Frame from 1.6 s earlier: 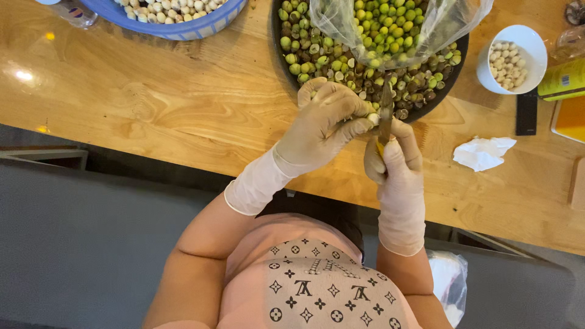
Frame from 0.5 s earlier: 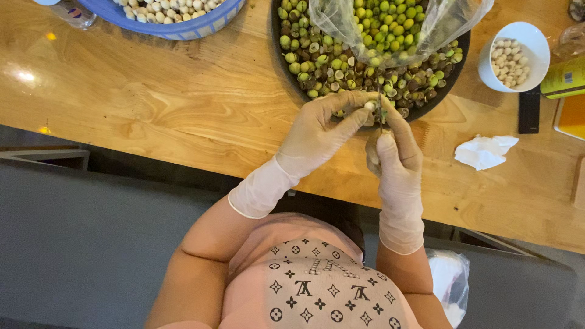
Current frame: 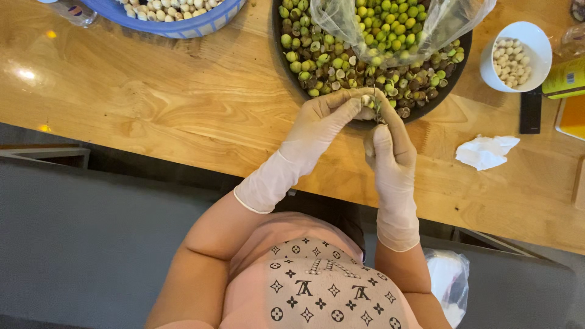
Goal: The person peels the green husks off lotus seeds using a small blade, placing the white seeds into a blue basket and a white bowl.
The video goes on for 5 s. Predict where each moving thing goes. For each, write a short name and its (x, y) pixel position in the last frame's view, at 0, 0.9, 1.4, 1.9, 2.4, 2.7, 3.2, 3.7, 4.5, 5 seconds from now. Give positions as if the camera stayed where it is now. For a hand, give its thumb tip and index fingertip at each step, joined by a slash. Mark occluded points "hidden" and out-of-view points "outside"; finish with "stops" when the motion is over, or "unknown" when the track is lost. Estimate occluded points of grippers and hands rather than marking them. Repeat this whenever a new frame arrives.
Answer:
small yellow-handled knife: (378, 113) (393, 85) (397, 109) (406, 113) (405, 108) (407, 106) (405, 105) (383, 114) outside (382, 69)
clear plastic bag of green lotus seeds: (393, 26) (393, 26) (393, 26) (393, 26) (397, 17) (403, 11) (396, 13) (389, 6) outside (363, 9)
left hand: (360, 105)/(373, 93) (310, 72)/(335, 73) outside unknown
right hand: (378, 126)/(380, 96) (400, 102)/(397, 81) (387, 114)/(410, 88) (398, 117)/(413, 89) (396, 117)/(407, 87) (397, 116)/(408, 88) (395, 115)/(406, 88) (371, 108)/(386, 88) outside (376, 67)/(377, 56)

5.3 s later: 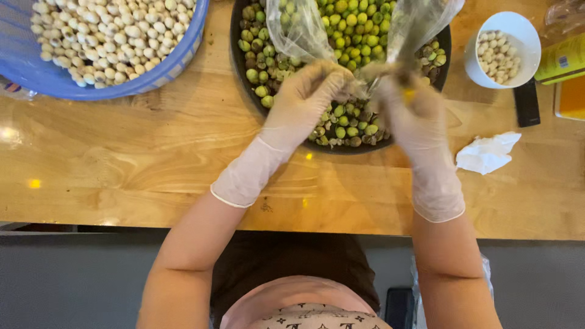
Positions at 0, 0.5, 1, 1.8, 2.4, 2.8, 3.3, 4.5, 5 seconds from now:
small yellow-handled knife: (405, 80) (450, 45) (394, 79) (353, 107) (351, 114) (357, 108) (357, 110) (354, 110) (351, 114)
clear plastic bag of green lotus seeds: (356, 37) (367, 11) (364, 20) stops
lotus seed: hidden hidden (350, 88) (344, 86) (342, 95) (349, 100) (346, 102) (344, 100) (342, 104)
left hand: (332, 68)/(340, 66) (315, 50)/(317, 46) (343, 96)/(352, 83) (340, 92)/(344, 84) (350, 104)/(333, 97) (354, 107)/(342, 94) (349, 107)/(343, 96) (344, 105)/(339, 108) (346, 112)/(343, 105)
right hand: (387, 81)/(380, 65) (425, 42)/(439, 6) (397, 97)/(389, 55) (355, 122)/(356, 83) (358, 130)/(352, 96) (366, 123)/(354, 98) (359, 126)/(360, 100) (363, 124)/(352, 104) (359, 131)/(351, 97)

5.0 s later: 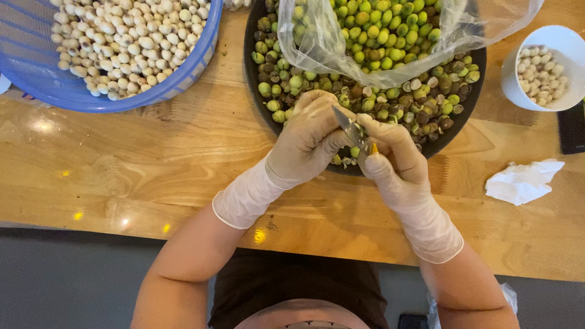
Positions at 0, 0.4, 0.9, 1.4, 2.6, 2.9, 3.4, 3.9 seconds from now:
lotus seed: (353, 131) (353, 129) (349, 126) (351, 129) (352, 124) (350, 124) (350, 118) (349, 119)
left hand: (356, 140)/(354, 131) (352, 136)/(352, 137) (355, 133)/(345, 122) (360, 147)/(348, 122) (356, 131)/(347, 124) (357, 139)/(342, 126) (355, 126)/(351, 113) (354, 128)/(342, 120)
right hand: (370, 161)/(364, 121) (385, 155)/(366, 131) (369, 161)/(363, 118) (375, 158)/(368, 126) (378, 152)/(364, 119) (373, 152)/(365, 119) (375, 146)/(363, 109) (369, 155)/(362, 112)

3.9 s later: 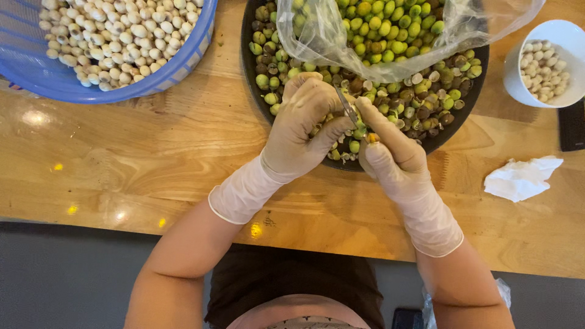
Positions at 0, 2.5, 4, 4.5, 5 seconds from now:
small yellow-handled knife: (363, 130) (427, 95) (354, 139) (357, 133) (360, 132)
left hand: (357, 124)/(344, 115) outside (344, 130)/(333, 113) (348, 134)/(336, 115) (350, 134)/(342, 121)
right hand: (371, 151)/(364, 106) (438, 107)/(424, 67) (360, 157)/(352, 111) (368, 146)/(356, 123) (366, 149)/(366, 114)

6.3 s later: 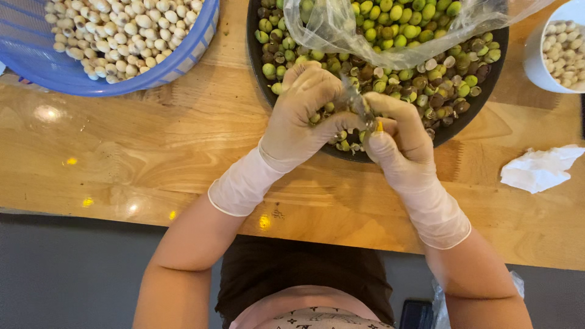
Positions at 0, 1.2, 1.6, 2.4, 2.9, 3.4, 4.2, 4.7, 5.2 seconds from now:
small yellow-handled knife: (369, 120) (368, 121) (375, 122) (378, 120) (376, 120) (378, 121) (386, 104) (392, 97) (367, 114)
lotus seed: (357, 109) (357, 109) (359, 108) (358, 103) (359, 100) (361, 106) (359, 93) (351, 85) (352, 94)
left hand: (363, 126)/(352, 104) (364, 127)/(353, 105) (363, 115)/(356, 104) (361, 113)/(352, 100) (362, 112)/(356, 97) (363, 118)/(358, 110) (358, 106)/(363, 82) (349, 97)/(355, 73) (351, 108)/(356, 76)
right hand: (378, 141)/(374, 107) (379, 141)/(367, 107) (389, 140)/(374, 101) (386, 138)/(376, 98) (382, 139)/(378, 88) (392, 135)/(377, 112) (393, 121)/(388, 74) (396, 115)/(393, 64) (371, 134)/(372, 86)

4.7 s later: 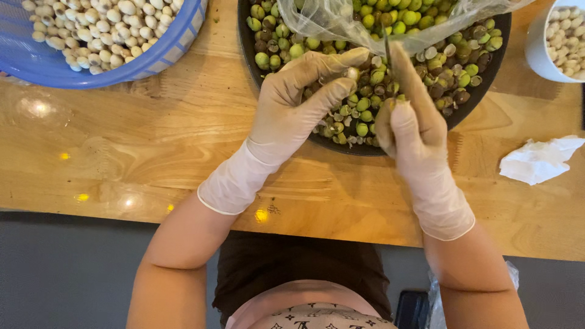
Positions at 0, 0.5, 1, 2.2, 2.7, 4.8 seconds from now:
small yellow-handled knife: (394, 88) (368, 106) (372, 106) (376, 101) (408, 74) (433, 70)
lotus seed: (352, 75) (353, 84) (353, 90) (359, 84) (357, 81) hidden
left hand: (350, 87)/(356, 61) (352, 99)/(358, 65) (359, 109)/(357, 94) (356, 95)/(360, 86) (351, 94)/(361, 69) unknown
right hand: (399, 107)/(396, 52) (372, 127)/(373, 76) (379, 126)/(376, 90) (384, 119)/(374, 87) (421, 84)/(411, 58) (444, 76)/(434, 38)

